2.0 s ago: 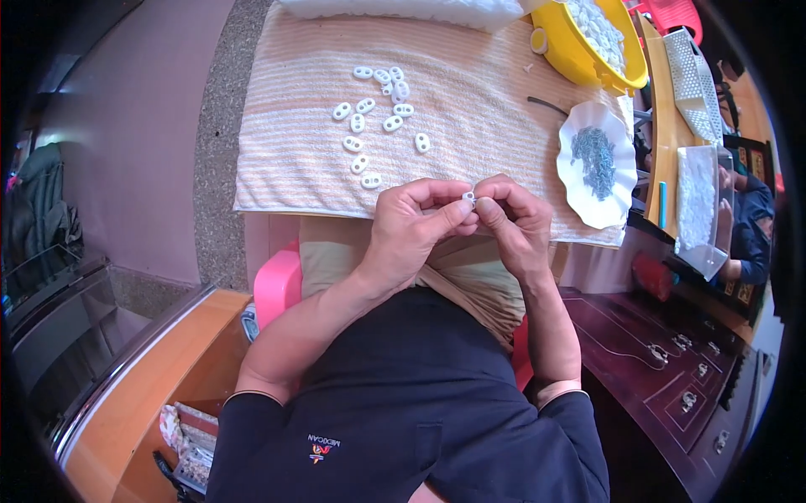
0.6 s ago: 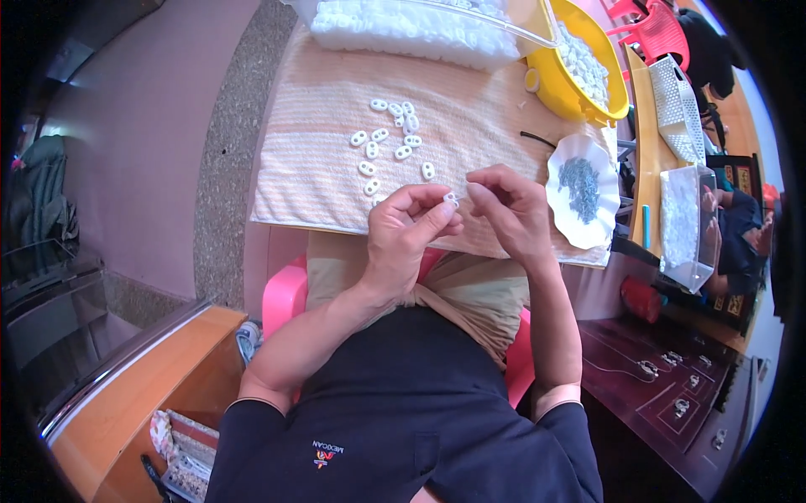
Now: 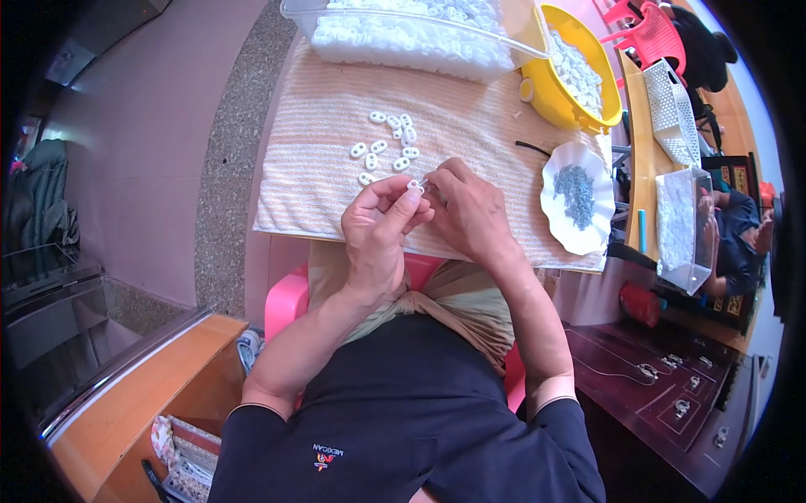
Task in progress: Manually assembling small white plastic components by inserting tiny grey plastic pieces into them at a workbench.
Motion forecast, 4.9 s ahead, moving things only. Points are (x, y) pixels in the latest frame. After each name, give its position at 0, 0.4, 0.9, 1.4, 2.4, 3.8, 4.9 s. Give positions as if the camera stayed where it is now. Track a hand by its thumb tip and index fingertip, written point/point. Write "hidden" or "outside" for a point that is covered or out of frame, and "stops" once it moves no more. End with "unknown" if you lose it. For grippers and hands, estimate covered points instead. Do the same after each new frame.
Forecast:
white oval two-hole plastic shell: (429, 183) (431, 185) (433, 188) (466, 196) (464, 203) (458, 210) (464, 220)
small white plastic insert: (426, 194) (411, 185) (414, 183) (424, 191) (445, 208) hidden (455, 220)
right hand: (429, 194)/(433, 186) (430, 198)/(435, 187) (445, 199)/(441, 180) (465, 203)/(461, 190) (465, 216)/(459, 191) (460, 224)/(452, 202) (464, 234)/(455, 208)

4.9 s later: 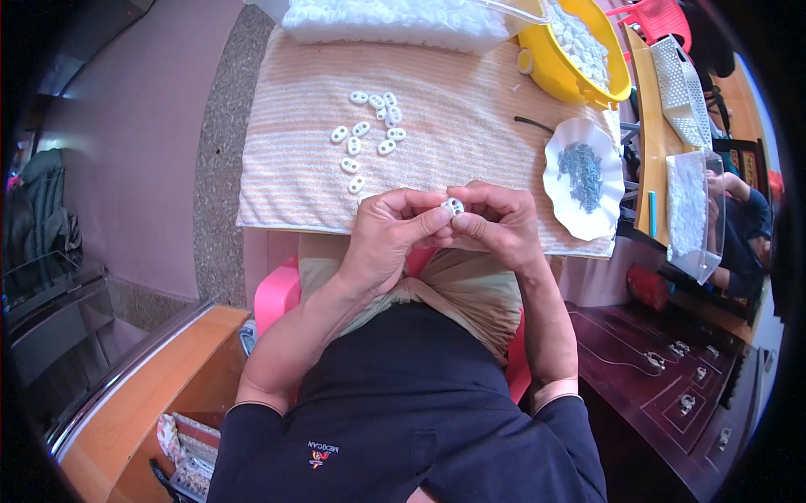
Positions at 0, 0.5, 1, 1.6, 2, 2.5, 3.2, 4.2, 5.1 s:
white oval two-hole plastic shell: (456, 206) (457, 209) (453, 217) (457, 220) (540, 138) hidden hidden hidden hidden
small white plastic insert: (380, 113) (380, 113) (380, 113) (380, 113) (380, 113) (380, 113) hidden (443, 197) (451, 217)
left hand: (439, 210)/(445, 199) (442, 212)/(438, 207) (442, 222)/(435, 223) (444, 221)/(439, 224) (446, 216)/(448, 215) (450, 211)/(453, 209) (455, 213)/(458, 207) (436, 195)/(445, 192) (439, 206)/(441, 201)
right hand: (458, 221)/(447, 192) (458, 225)/(450, 194) (455, 234)/(449, 203) (454, 233)/(451, 212) (540, 144)/(538, 137) (532, 95)/(535, 82) (388, 122)/(403, 114) (455, 201)/(451, 185) (555, 201)/(573, 186)

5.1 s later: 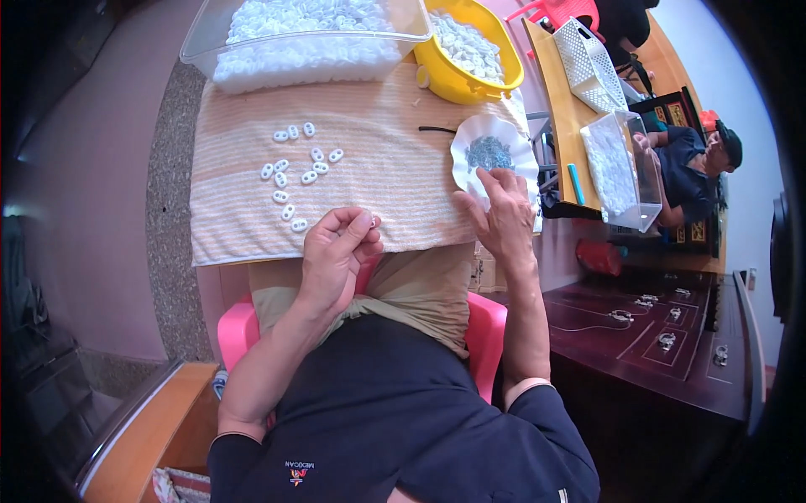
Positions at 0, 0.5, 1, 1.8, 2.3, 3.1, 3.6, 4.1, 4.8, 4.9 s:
small white plastic insert: (373, 223) (373, 223) (376, 225) (389, 227) (400, 235) hidden hidden hidden hidden hidden
tiny grey spring-like piece: hidden hidden hidden (463, 193) (403, 232) (397, 230) (393, 228) (392, 226) (384, 221) (383, 221)
left hand: (362, 217)/(364, 213) (363, 218)/(364, 214) (365, 220)/(365, 216) (379, 230)/(385, 218) (395, 241)/(405, 242) (395, 241)/(401, 239) (391, 236)/(389, 232) (387, 234)/(386, 232) (383, 228)/(380, 232) (381, 227)/(378, 231)
right hand: (468, 191)/(483, 174) (457, 194)/(475, 175) (460, 191)/(468, 183) (467, 197)/(471, 194) (407, 242)/(408, 233) (405, 248)/(401, 234) (401, 232)/(400, 232) (399, 230)/(401, 232) (388, 235)/(389, 226) (388, 237)/(389, 225)

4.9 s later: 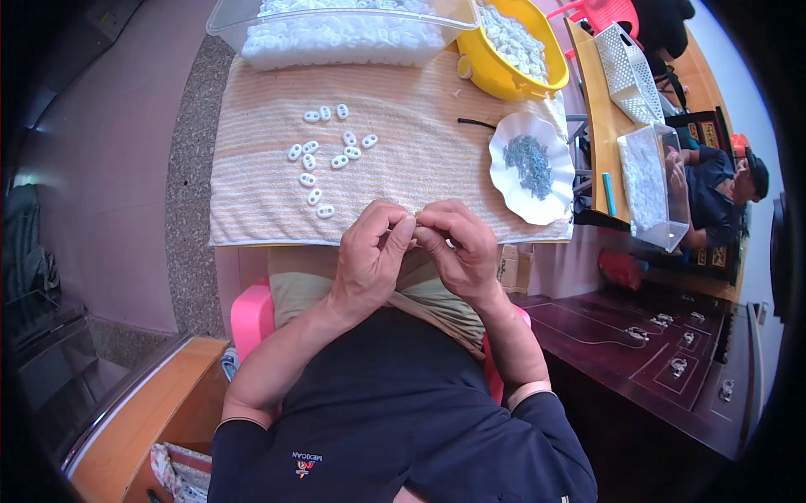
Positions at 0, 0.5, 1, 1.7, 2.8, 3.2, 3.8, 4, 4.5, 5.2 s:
left hand: (413, 222)/(409, 224) (411, 220)/(413, 226) (407, 217)/(411, 225) (410, 221)/(404, 220) (400, 210)/(399, 213) (410, 217)/(407, 221) (412, 219)/(422, 222) (408, 220)/(416, 212) (405, 220)/(414, 209) (406, 219)/(411, 206)
right hand: (419, 232)/(422, 220) (419, 230)/(427, 223) (421, 233)/(425, 227) (423, 220)/(412, 233) (444, 175)/(449, 172) (433, 213)/(427, 203) (429, 219)/(425, 217) (432, 213)/(427, 211) (427, 214)/(423, 212) (426, 214)/(420, 214)

